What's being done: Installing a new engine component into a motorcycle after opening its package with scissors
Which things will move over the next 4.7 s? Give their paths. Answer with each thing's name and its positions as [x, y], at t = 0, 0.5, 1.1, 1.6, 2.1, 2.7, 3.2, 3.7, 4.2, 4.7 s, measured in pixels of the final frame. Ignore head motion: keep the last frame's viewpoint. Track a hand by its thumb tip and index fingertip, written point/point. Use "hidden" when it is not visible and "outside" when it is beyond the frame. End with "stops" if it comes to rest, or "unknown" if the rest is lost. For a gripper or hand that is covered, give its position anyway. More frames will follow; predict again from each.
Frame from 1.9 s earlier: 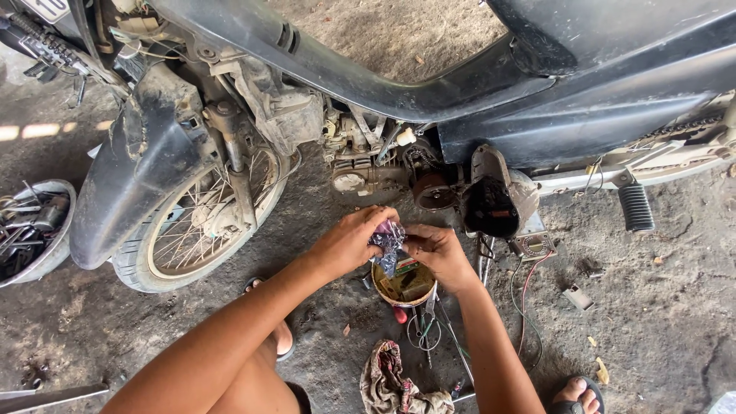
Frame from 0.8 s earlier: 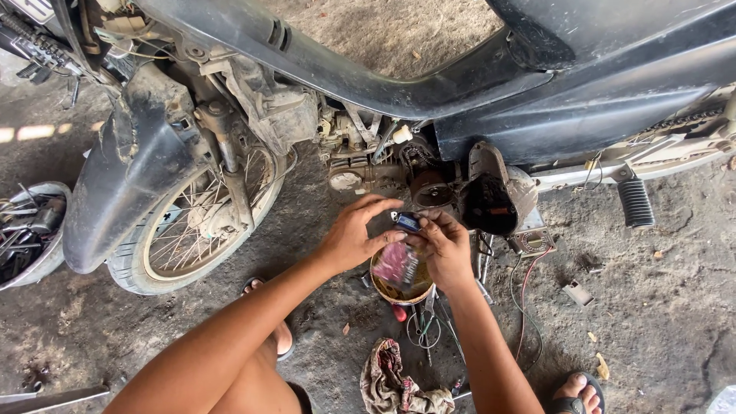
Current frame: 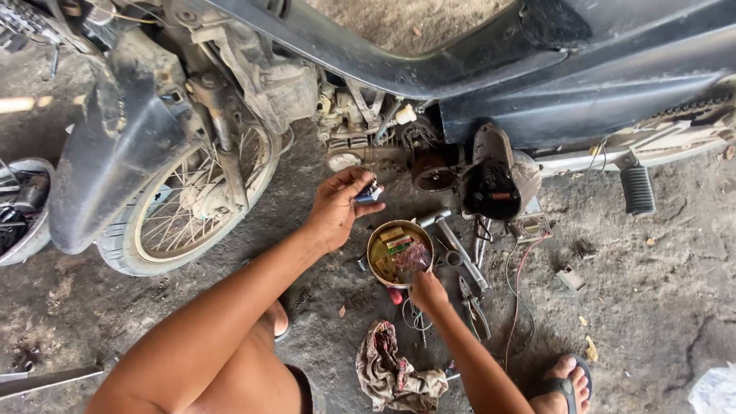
small dark blue engine component: [368, 192] [385, 198] [393, 216] [388, 214] [397, 216] [381, 218] [380, 215] stops
metal scissors: [419, 314] [419, 299] [414, 302] [432, 315] [447, 215] [414, 188] [382, 156] [380, 159] [381, 166] [386, 170]
left hand: [368, 175]/[368, 179] [381, 185]/[389, 179] [398, 202]/[399, 194] [396, 191]/[398, 195] [410, 205]/[411, 202] [404, 226]/[406, 220] [401, 221]/[402, 225] [398, 217]/[401, 224] stops
right hand: [414, 287]/[418, 287] [428, 311]/[433, 302] [433, 311]/[447, 284] [446, 322]/[452, 321] [470, 248]/[482, 234] [440, 258]/[444, 219] [438, 250]/[443, 214] [440, 242]/[444, 208] [441, 242]/[446, 209] [446, 240]/[443, 202]

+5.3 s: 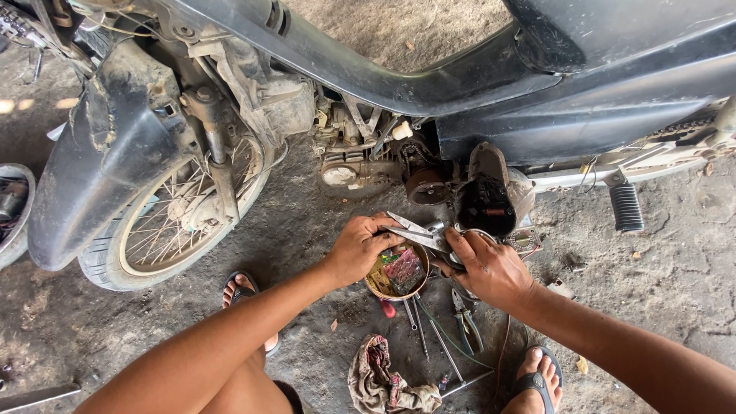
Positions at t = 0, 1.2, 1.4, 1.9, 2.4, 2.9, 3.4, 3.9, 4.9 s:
metal scissors: [432, 239] [437, 239] [437, 238] [436, 233] [435, 232] [436, 234] [436, 234] [435, 234] [445, 249]
left hand: [403, 240]/[400, 252] [403, 234]/[409, 238] [401, 234]/[408, 238] [401, 230]/[407, 235] [402, 232]/[398, 228] [401, 233]/[400, 235] [405, 231]/[404, 240] [403, 233]/[404, 238] [413, 231]/[415, 227]
right hand: [443, 261]/[448, 228] [444, 261]/[451, 229] [444, 260]/[450, 226] [449, 252]/[452, 215] [449, 250]/[453, 214] [446, 254]/[451, 220] [447, 252]/[452, 221] [446, 254]/[450, 221] [447, 271]/[455, 257]

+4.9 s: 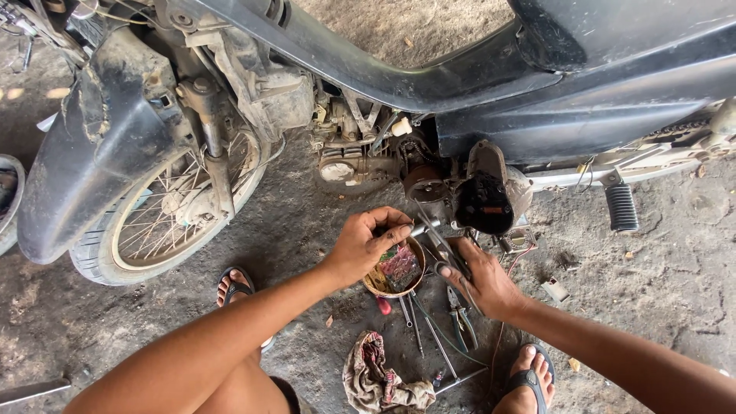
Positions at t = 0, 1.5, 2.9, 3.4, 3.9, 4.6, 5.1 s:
left hand: [411, 229]/[413, 225] [406, 238]/[408, 235] [410, 235]/[412, 233] [409, 239]/[414, 241] [402, 235]/[408, 238] [411, 237]/[414, 242] [409, 237]/[410, 245]
right hand: [444, 269]/[452, 256] [435, 263]/[444, 233] [439, 258]/[448, 230] [436, 258]/[446, 231] [438, 256]/[446, 225] [437, 258]/[446, 226] [443, 254]/[449, 227]

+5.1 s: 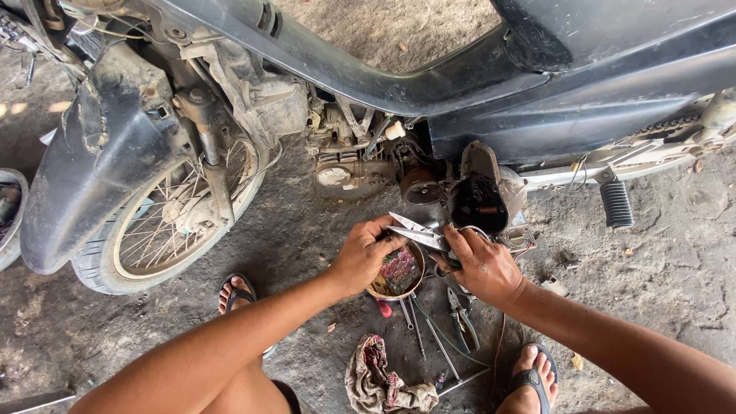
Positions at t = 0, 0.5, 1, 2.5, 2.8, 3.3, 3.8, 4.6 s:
small dark blue engine component: [384, 236] [381, 235] [382, 236] [393, 256] [390, 255] [381, 267] [374, 245] [421, 253]
metal scissors: [434, 239] [432, 237] [433, 241] [434, 242] [432, 241] [459, 208] [431, 271] [394, 354]
left hand: [405, 237]/[407, 245] [406, 235]/[409, 235] [412, 239]/[415, 236] [405, 250]/[416, 239] [401, 247]/[408, 238] [400, 256]/[408, 251] [394, 249]/[399, 247] [427, 237]/[426, 233]
right hand: [439, 253]/[445, 226] [434, 256]/[444, 228] [431, 261]/[442, 228] [437, 256]/[444, 224] [437, 256]/[443, 226] [453, 235]/[464, 215] [433, 347]/[456, 347] [423, 265]/[426, 246]

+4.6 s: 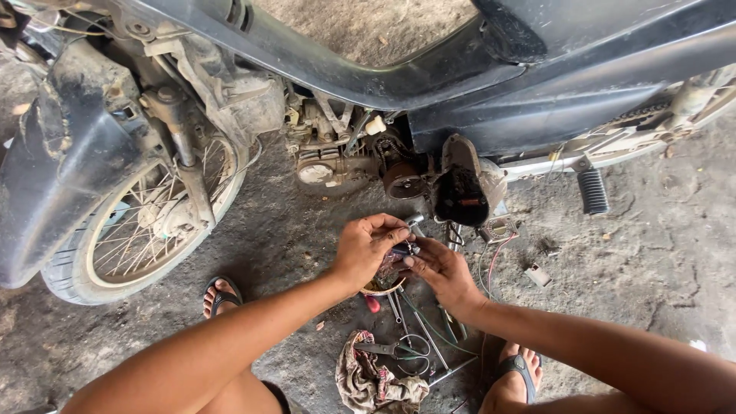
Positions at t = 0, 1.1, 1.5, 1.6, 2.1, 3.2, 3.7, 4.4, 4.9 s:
small dark blue engine component: [404, 248] [517, 241] [506, 248] [497, 245] [486, 213] stops
left hand: [408, 233]/[408, 229] [482, 210]/[470, 206] [476, 203]/[473, 197] [473, 202]/[472, 195] [474, 206]/[474, 206] [475, 204]/[474, 198] [475, 204]/[476, 202] [473, 207]/[478, 219] [473, 213]/[468, 202]
right hand: [405, 261]/[408, 242] [503, 239]/[515, 232] [498, 239]/[510, 228] [492, 238]/[502, 226] [483, 215]/[493, 209] [481, 217]/[491, 204] [480, 213]/[489, 211] [489, 231]/[493, 213] [484, 221]/[492, 207]

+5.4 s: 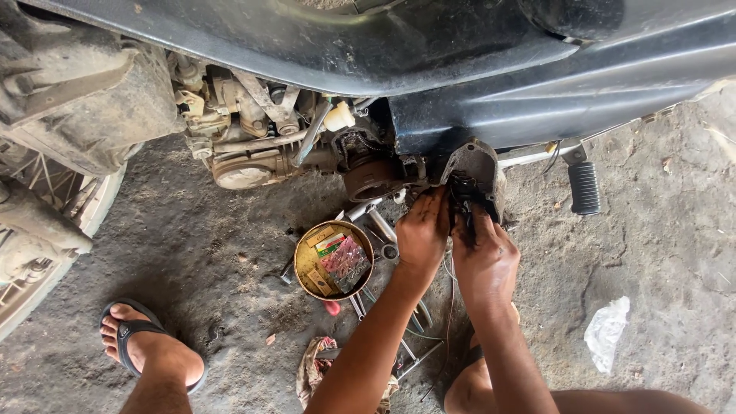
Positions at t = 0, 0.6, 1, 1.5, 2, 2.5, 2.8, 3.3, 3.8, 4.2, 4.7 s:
left hand: [446, 198]/[445, 191] [454, 207]/[453, 214] [436, 206]/[441, 185] [445, 201]/[448, 196] [451, 200]/[462, 212] [438, 201]/[439, 184] [444, 198]/[446, 189] [448, 196]/[454, 191] [445, 198]/[441, 191] [442, 197]/[448, 184] [455, 192]/[449, 201]

